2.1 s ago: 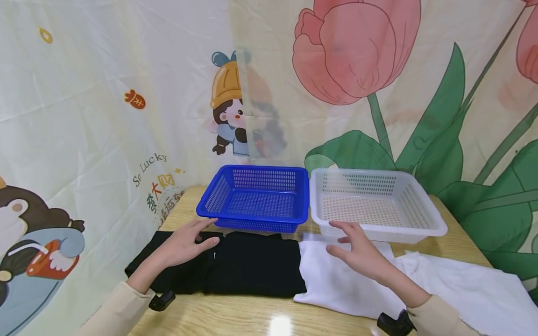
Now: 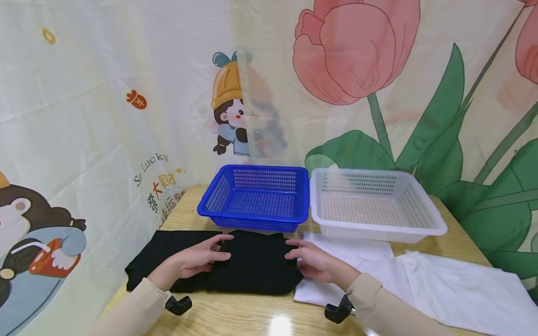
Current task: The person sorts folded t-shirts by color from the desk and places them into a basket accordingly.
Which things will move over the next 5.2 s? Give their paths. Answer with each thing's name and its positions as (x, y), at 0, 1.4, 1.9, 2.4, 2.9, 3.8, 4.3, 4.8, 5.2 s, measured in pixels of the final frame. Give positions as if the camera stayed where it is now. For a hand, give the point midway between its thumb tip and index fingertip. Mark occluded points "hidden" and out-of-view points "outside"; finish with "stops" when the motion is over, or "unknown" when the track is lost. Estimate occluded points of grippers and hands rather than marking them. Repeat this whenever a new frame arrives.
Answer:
folded black t-shirt: (256, 263) (259, 258) (252, 221) (257, 194) (255, 190) (255, 194) stops
left hand: (229, 247) (232, 243) (224, 207) (231, 183) (234, 179) (235, 185) (236, 187) (237, 190) (236, 192)
right hand: (284, 252) (276, 247) (272, 212) (274, 189) (274, 185) (271, 190) (272, 193) stops

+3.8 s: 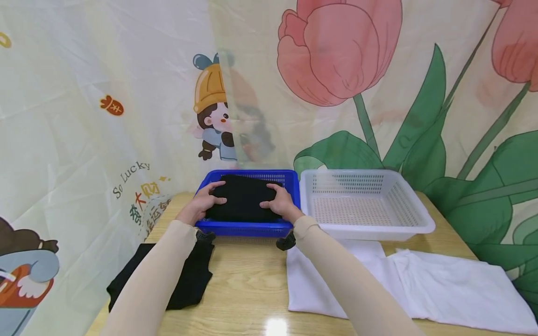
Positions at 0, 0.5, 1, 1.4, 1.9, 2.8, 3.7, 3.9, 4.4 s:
folded black t-shirt: (168, 276) (168, 276) (168, 276) (168, 276) (168, 276) (168, 276) (168, 276) (168, 276) (161, 284)
left hand: (222, 191) (224, 192) (225, 196) (224, 198) (222, 200) (170, 211) (139, 249) (136, 254) (145, 258)
right hand: (261, 194) (261, 197) (263, 198) (262, 200) (261, 201) (270, 201) (248, 251) (239, 255) (227, 258)

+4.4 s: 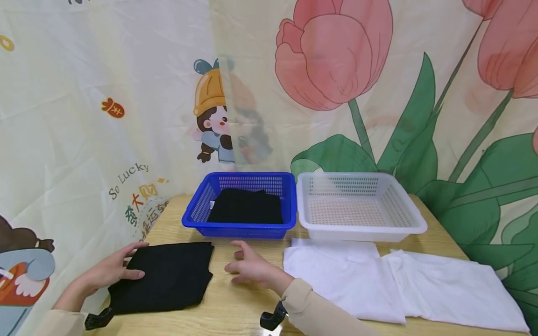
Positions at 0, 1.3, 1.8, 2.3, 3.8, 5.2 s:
folded black t-shirt: (163, 276) (183, 278) (193, 275) (212, 274) (245, 206) (244, 203)
left hand: (143, 258) (163, 262) (173, 261) (186, 255) (221, 188) (226, 193)
right hand: (225, 258) (207, 262) (216, 258) (233, 257) (264, 196) (262, 197)

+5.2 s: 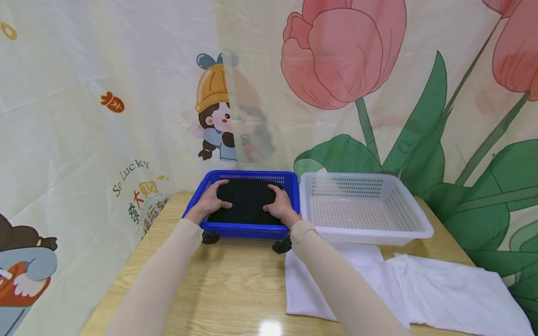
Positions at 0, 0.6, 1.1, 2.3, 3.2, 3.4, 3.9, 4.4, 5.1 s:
folded white t-shirt: (342, 282) (342, 282) (342, 282) (342, 282) (342, 282) (339, 282) (338, 281) (335, 284) (331, 283)
left hand: (227, 192) (227, 199) (229, 190) (273, 251) (287, 262) (286, 262) (287, 263) (290, 268) (293, 273)
right hand: (264, 197) (265, 203) (269, 191) (392, 250) (386, 269) (382, 270) (381, 266) (374, 269) (361, 277)

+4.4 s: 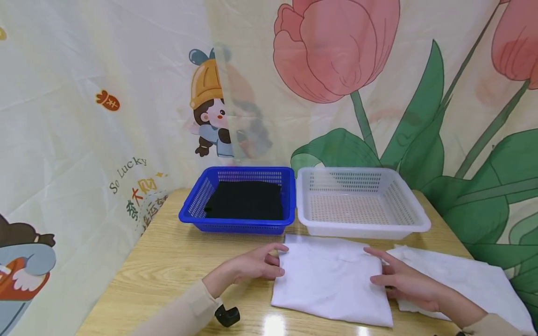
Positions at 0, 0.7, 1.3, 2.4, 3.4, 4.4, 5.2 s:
folded white t-shirt: (330, 279) (327, 278) (328, 280) (339, 279) (372, 212) (359, 198) (352, 203)
left hand: (284, 263) (288, 268) (292, 271) (303, 265) (335, 200) (330, 191) (326, 201)
right hand: (368, 264) (355, 271) (356, 273) (368, 269) (397, 203) (377, 192) (372, 202)

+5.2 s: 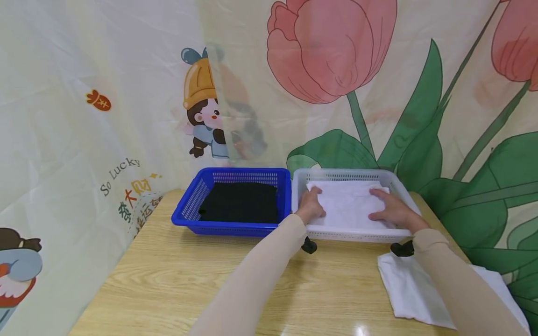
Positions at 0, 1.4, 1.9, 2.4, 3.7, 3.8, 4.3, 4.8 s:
folded white t-shirt: (442, 293) (442, 293) (442, 293) (447, 295) (432, 296) (430, 295) (425, 295) (412, 291)
left hand: (322, 203) (367, 251) (377, 282) (388, 282) (388, 286) (387, 285) (382, 283) (372, 279)
right hand: (369, 204) (489, 258) unknown

